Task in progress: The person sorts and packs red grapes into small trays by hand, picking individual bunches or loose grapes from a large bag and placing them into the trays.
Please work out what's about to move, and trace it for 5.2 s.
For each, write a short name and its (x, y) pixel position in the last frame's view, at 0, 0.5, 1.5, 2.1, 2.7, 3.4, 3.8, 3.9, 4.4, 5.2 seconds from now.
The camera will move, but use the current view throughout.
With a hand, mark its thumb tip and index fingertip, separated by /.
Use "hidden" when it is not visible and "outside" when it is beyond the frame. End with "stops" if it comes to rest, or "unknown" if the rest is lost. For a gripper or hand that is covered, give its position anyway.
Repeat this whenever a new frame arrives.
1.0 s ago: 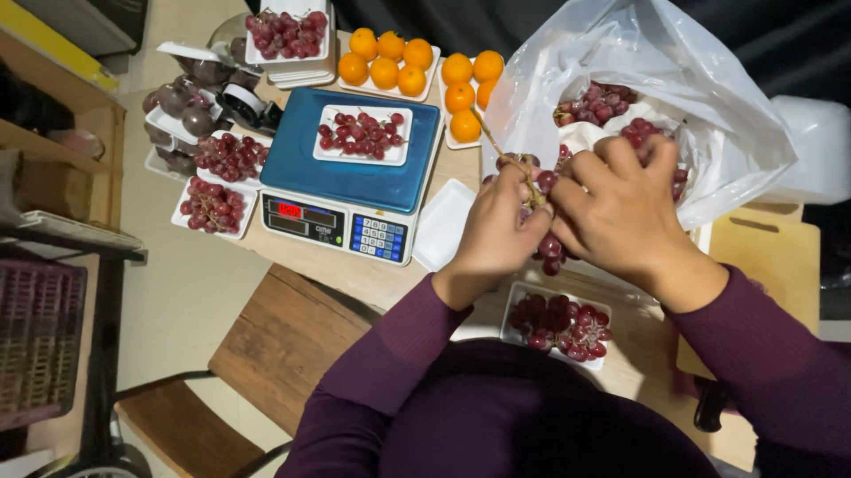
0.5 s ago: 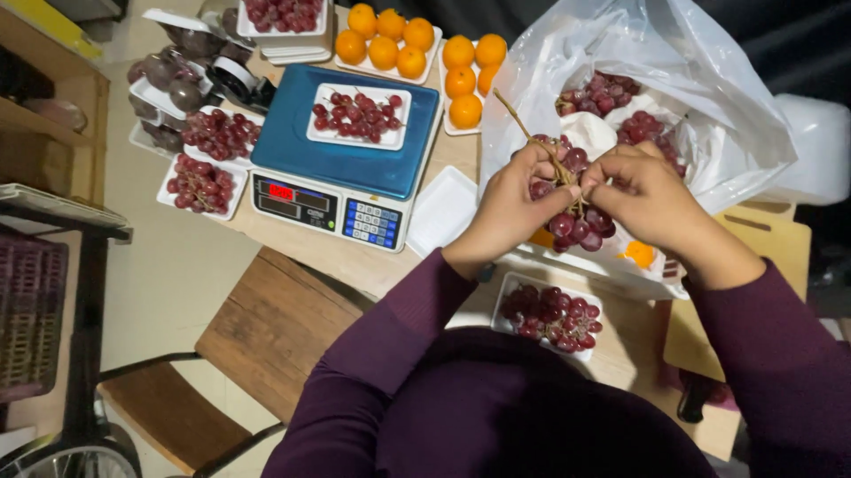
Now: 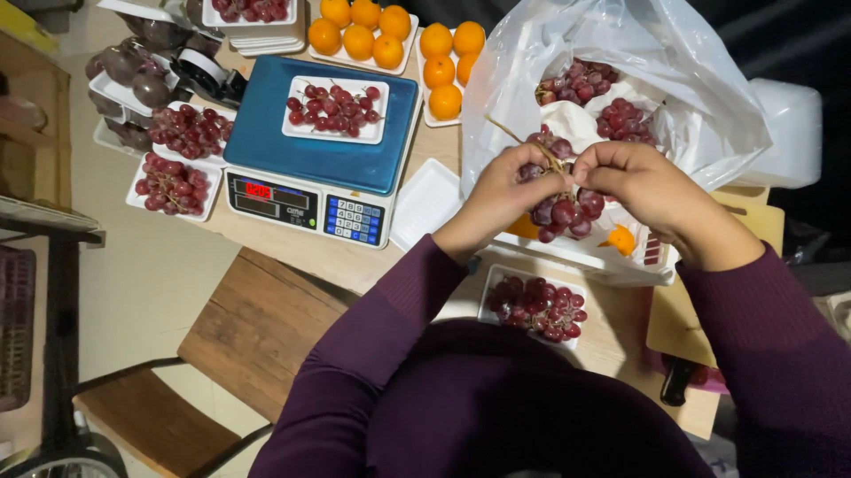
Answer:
large red grape bunch with long stem: (558, 190) (562, 185) (531, 174) (424, 232) (323, 265) (487, 182) (572, 179) (583, 178) (606, 177) (610, 200)
small red grape cluster: hidden hidden (659, 116) (449, 93) (365, 96) hidden hidden hidden hidden hidden
left hand: (568, 179)/(559, 176) (569, 193)/(550, 189) (531, 184)/(521, 183) (432, 237)/(419, 229) (331, 269)/(319, 274) (486, 168)/(475, 176) (563, 150)/(576, 138) (572, 147)/(584, 140) (582, 136)/(595, 140) (608, 162)/(601, 173)
right hand: (585, 176)/(573, 183) (583, 191)/(597, 194) (673, 98)/(662, 95) (446, 67)/(446, 69) (367, 74)/(363, 81) (559, 156)/(564, 138) (610, 208)/(640, 162) (607, 210)/(644, 158) (650, 163)/(653, 136) (651, 165)/(633, 165)

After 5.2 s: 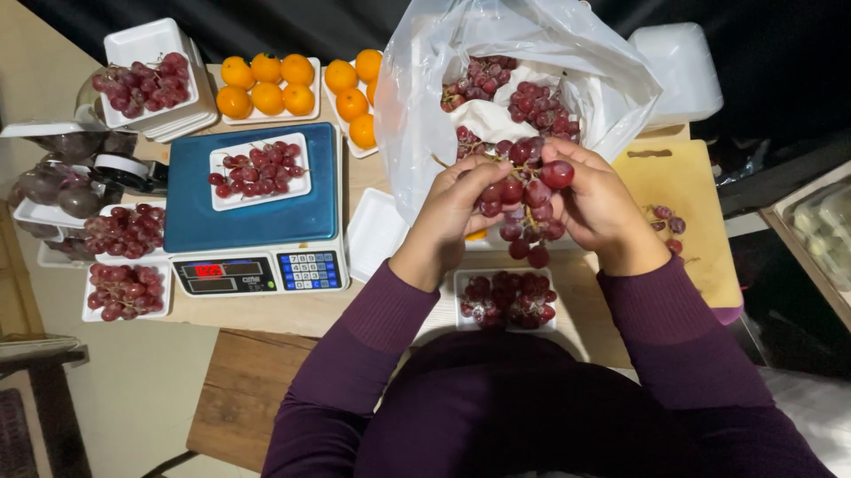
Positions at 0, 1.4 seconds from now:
large red grape bunch with long stem: (525, 194) (506, 188)
right hand: (554, 149)/(539, 153) (526, 179)/(537, 179)

